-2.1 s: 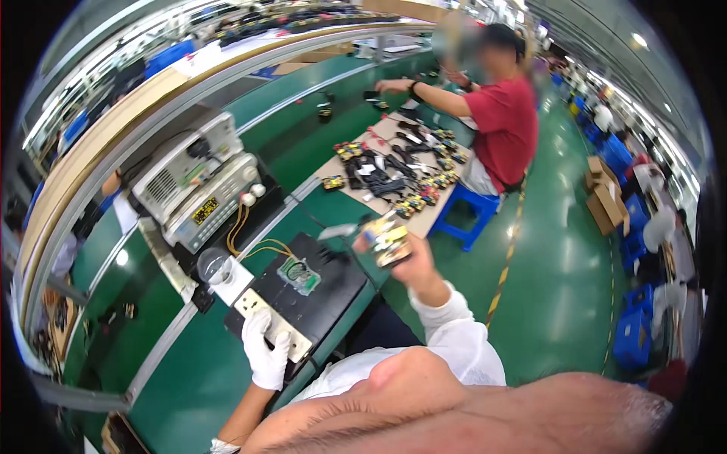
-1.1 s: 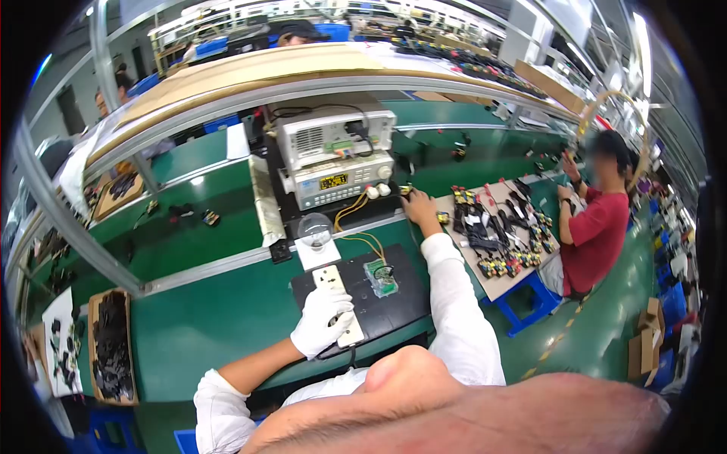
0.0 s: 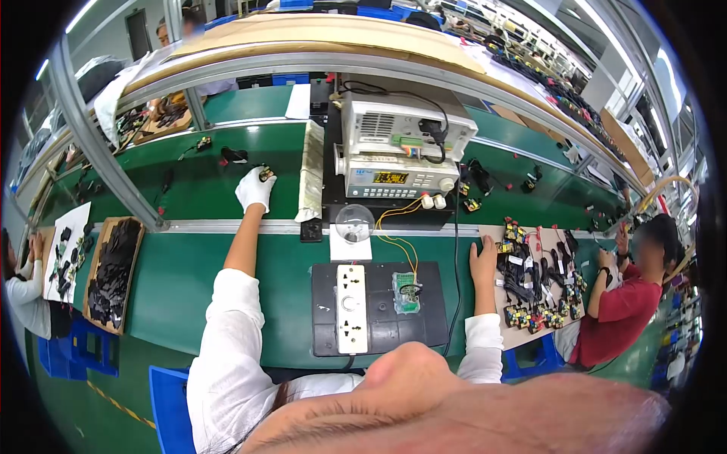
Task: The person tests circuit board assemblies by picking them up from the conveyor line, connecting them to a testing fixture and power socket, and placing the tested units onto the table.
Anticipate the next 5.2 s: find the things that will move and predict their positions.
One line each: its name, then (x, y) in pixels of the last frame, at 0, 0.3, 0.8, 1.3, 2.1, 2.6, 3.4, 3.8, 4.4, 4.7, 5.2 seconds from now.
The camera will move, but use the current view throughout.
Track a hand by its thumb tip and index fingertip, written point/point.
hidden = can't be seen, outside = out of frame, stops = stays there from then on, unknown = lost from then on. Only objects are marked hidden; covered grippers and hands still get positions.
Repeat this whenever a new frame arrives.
yellow circuit board adapter with black cable: (266, 174) (252, 170) (217, 219) (340, 347) (331, 283) (378, 314) (366, 311) (364, 310) (355, 301) stops
left hand: (273, 177)/(262, 170) (263, 171)/(250, 168) (229, 230)/(211, 213) (309, 349)/(322, 291) (331, 295)/(326, 261) (354, 314)/(353, 278) (353, 319)/(353, 287) (354, 319)/(354, 288) (358, 312)/(347, 288) (356, 318)/(349, 288) (363, 317)/(348, 290)
right hand: (474, 244)/(486, 235) (475, 245)/(485, 236) (474, 247)/(482, 236) (371, 367)/(353, 307) (445, 358)/(438, 353) (517, 325)/(505, 300) (503, 314)/(500, 304) (502, 312)/(502, 298) (497, 321)/(503, 311) (490, 327)/(496, 313) (494, 338)/(495, 322)

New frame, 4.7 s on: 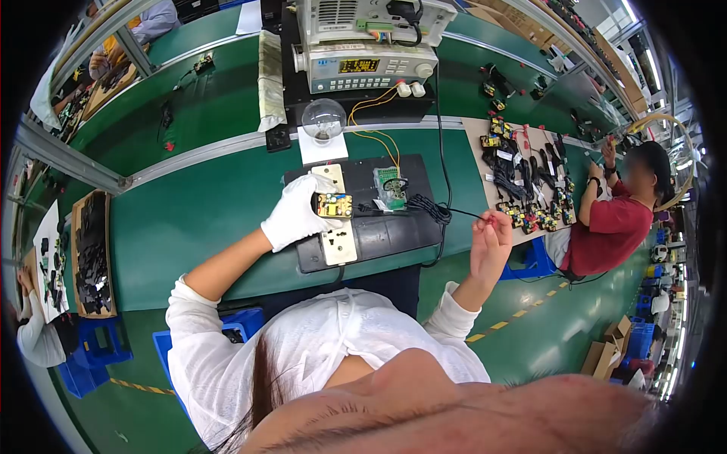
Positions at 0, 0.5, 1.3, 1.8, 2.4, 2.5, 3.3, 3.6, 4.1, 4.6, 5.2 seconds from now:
yellow circuit board adapter with black cable: (333, 205) (335, 203) (337, 210) (336, 210) (337, 211) (336, 211) (338, 211) (338, 210) (336, 205) (339, 193) (418, 205)
left hand: (339, 224)/(327, 192) (346, 222)/(325, 194) (338, 228)/(326, 193) (339, 226)/(326, 191) (338, 226)/(326, 191) (338, 226)/(327, 191) (339, 226)/(326, 190) (339, 226)/(327, 192) (339, 224)/(334, 191) (346, 214)/(332, 182) (423, 235)/(408, 178)
right hand: (488, 224)/(493, 210) (495, 238)/(494, 219) (393, 199)/(400, 193) (387, 198)/(395, 193) (386, 198)/(395, 191) (386, 198)/(395, 192) (386, 198)/(395, 191) (388, 199)/(395, 192) (441, 162)/(451, 144) (393, 217)/(388, 208) (427, 240)/(443, 213)

